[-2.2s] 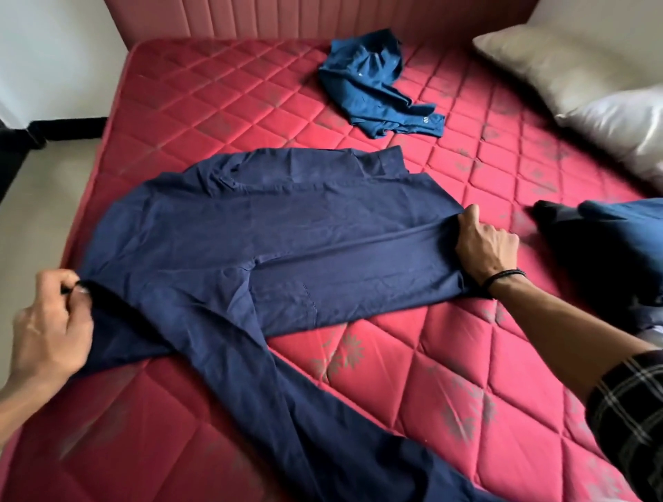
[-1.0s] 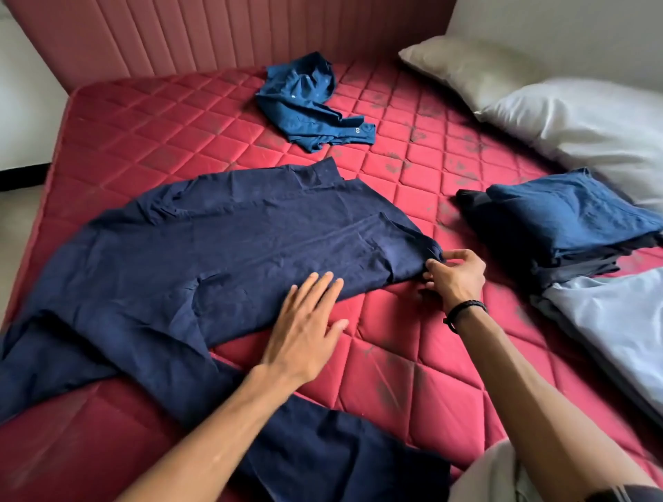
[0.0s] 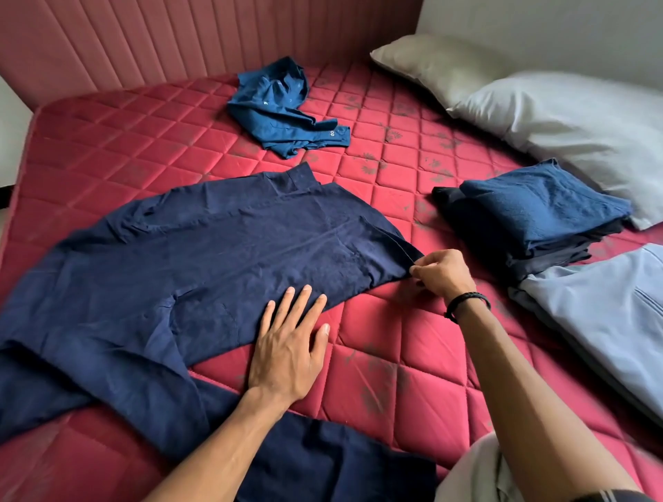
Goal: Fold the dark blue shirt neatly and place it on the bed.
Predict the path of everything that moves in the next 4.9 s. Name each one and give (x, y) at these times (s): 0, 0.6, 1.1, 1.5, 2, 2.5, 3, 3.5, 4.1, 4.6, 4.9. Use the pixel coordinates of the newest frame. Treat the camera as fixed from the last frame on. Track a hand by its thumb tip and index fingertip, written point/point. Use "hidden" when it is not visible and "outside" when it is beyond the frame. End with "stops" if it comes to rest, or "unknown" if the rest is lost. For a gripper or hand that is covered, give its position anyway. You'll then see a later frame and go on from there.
dark navy button-up shirt: (202, 274) (203, 269) (205, 272) (181, 294) (140, 308) (162, 302) (178, 288) (191, 288) (183, 283) (199, 286) (202, 282)
left hand: (322, 325)/(318, 296) (319, 329)/(311, 301) (324, 330)/(313, 300) (87, 412)/(83, 401) (56, 402)/(81, 382) (18, 366)/(40, 372) (15, 366)/(18, 361) (28, 354)/(32, 363) (29, 350)/(33, 370) (9, 334)/(42, 368) (163, 324)/(167, 363)
right hand: (414, 269)/(416, 271) (310, 301)/(301, 273) (350, 271)/(373, 237) outside/(309, 412) outside unknown

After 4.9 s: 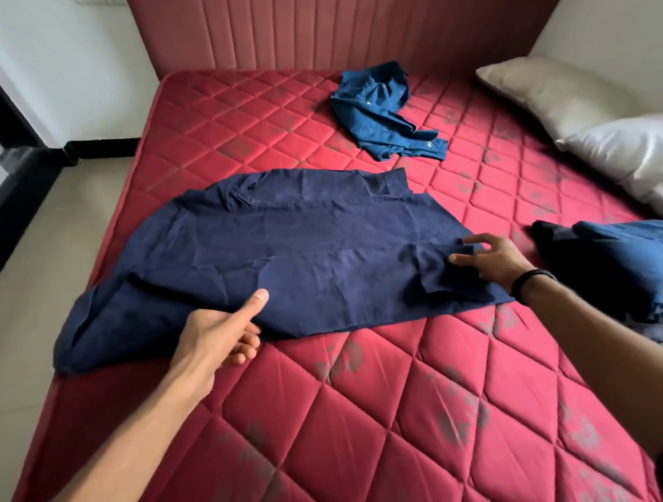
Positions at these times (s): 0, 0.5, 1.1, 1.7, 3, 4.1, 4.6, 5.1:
dark navy button-up shirt: (285, 264) (284, 261) (284, 260) (309, 259) (312, 344) (300, 374) (310, 386) (313, 391)
left hand: (264, 297)/(258, 334) (242, 314)/(228, 313) (285, 308)/(268, 267) (141, 341)/(182, 286) (181, 389)/(185, 350) (96, 335)/(93, 321) (58, 445)/(63, 433) (33, 450)/(45, 442)
right hand: (451, 261)/(462, 247) (447, 248)/(451, 234) (438, 282)/(446, 252) (478, 314)/(444, 276) (471, 386)/(471, 353) (535, 361)/(532, 355) (556, 446)/(535, 430) (563, 460)/(561, 448)

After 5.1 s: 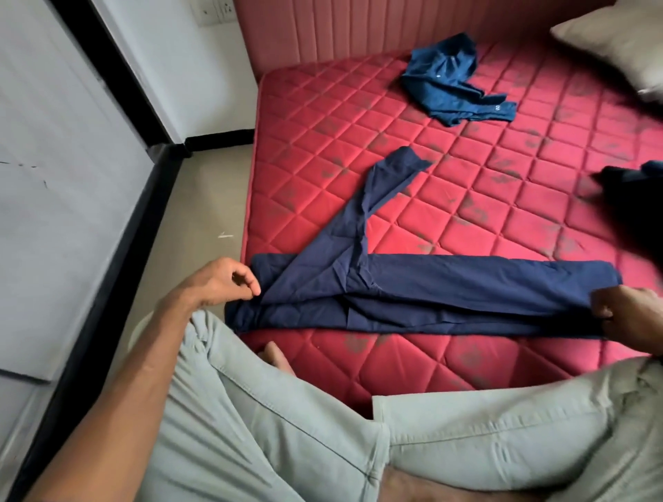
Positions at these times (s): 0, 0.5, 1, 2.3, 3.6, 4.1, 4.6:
dark navy button-up shirt: (404, 293) (398, 292) (398, 295) (379, 286) (420, 290) (409, 295) (411, 294)
left hand: (250, 298)/(258, 292) (278, 304)/(263, 298) (276, 308)/(263, 313) (301, 291)/(300, 280) (346, 264)/(339, 275) (345, 268)/(335, 284) (346, 266)/(337, 282)
right hand: (613, 342)/(611, 331) (617, 327)/(599, 315) (520, 266)/(522, 260) (413, 78)/(390, 74) (626, 288)/(605, 250) (566, 278)/(576, 273) (612, 317)/(593, 304)

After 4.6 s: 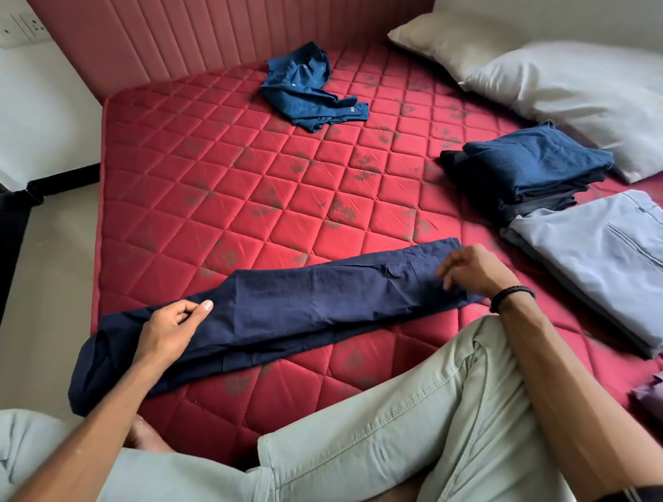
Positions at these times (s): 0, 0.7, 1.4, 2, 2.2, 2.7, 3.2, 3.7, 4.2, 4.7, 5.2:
dark navy button-up shirt: (285, 313) (283, 312) (291, 313) (299, 310) (301, 311) (300, 310) (303, 310) (286, 314) (280, 317) (279, 317) (252, 324)
left hand: (210, 302)/(206, 322) (199, 294)/(185, 331) (223, 287)/(213, 317) (246, 273)/(230, 296) (245, 276)/(224, 306) (122, 302)/(104, 315) (119, 320)/(111, 314) (127, 300)/(103, 286) (255, 311)/(233, 293) (158, 305)/(130, 310) (271, 250)/(308, 280)
right hand: (457, 285)/(441, 278) (423, 277)/(427, 258) (431, 260)/(428, 250) (364, 311)/(361, 268) (366, 326)/(361, 268) (362, 330)/(358, 269) (361, 331)/(357, 269) (357, 305)/(354, 268) (382, 277)/(394, 250) (427, 254)/(468, 269) (376, 264)/(385, 233)

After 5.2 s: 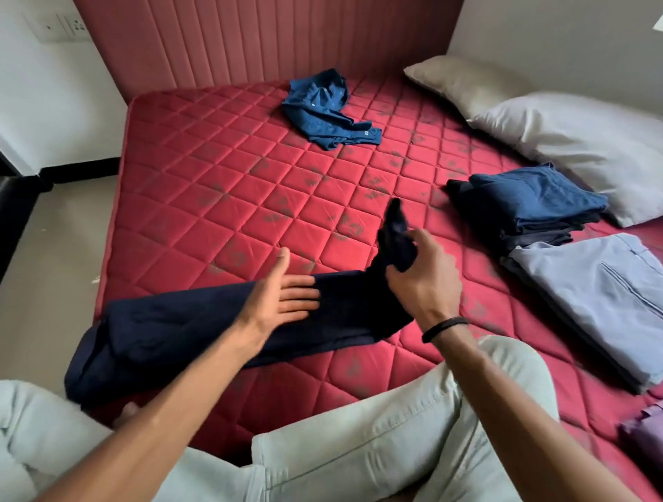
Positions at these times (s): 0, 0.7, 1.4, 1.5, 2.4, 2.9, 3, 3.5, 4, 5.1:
dark navy button-up shirt: (259, 321) (233, 322) (231, 326) (231, 326) (236, 326) (236, 327) (235, 328) (231, 328) (233, 328) (166, 312)
left hand: (285, 251)/(316, 285) (275, 295)/(285, 297) (275, 302)/(269, 301) (264, 297)/(251, 299) (276, 297)/(263, 315) (264, 310)/(260, 311) (265, 309)/(260, 310) (339, 314)/(331, 289) (281, 303)/(270, 282) (165, 289)/(176, 296)
right hand: (383, 275)/(394, 247) (311, 300)/(316, 272) (308, 315)/(315, 284) (310, 315)/(313, 293) (319, 324)/(303, 320) (297, 306)/(294, 299) (293, 312)/(293, 298) (293, 324)/(294, 286) (293, 314)/(302, 275) (101, 374)/(109, 313)

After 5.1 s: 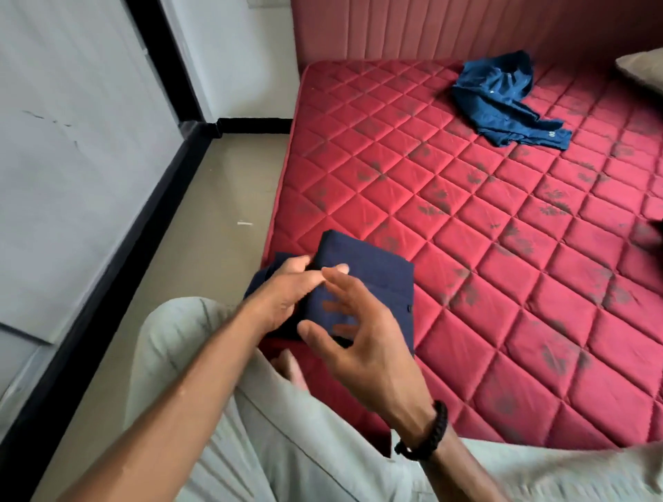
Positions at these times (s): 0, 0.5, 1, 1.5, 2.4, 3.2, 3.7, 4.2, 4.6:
dark navy button-up shirt: (347, 285) (301, 292) (311, 299) (314, 297) (433, 326) stops
left hand: (354, 263)/(347, 269) (264, 274)/(251, 261) (321, 316)/(289, 272) (307, 290)/(286, 290) (386, 289)/(378, 307) (401, 281)/(390, 275) (421, 289)/(418, 281) (406, 275)/(410, 282) (415, 289)/(412, 285)
right hand: (306, 329)/(319, 275) (309, 310)/(320, 269) (335, 291)/(341, 259) (334, 286)/(345, 276) (486, 329)/(497, 323) (473, 298)/(479, 287) (458, 293)/(459, 276) (469, 288)/(456, 282) (460, 294)/(458, 284)

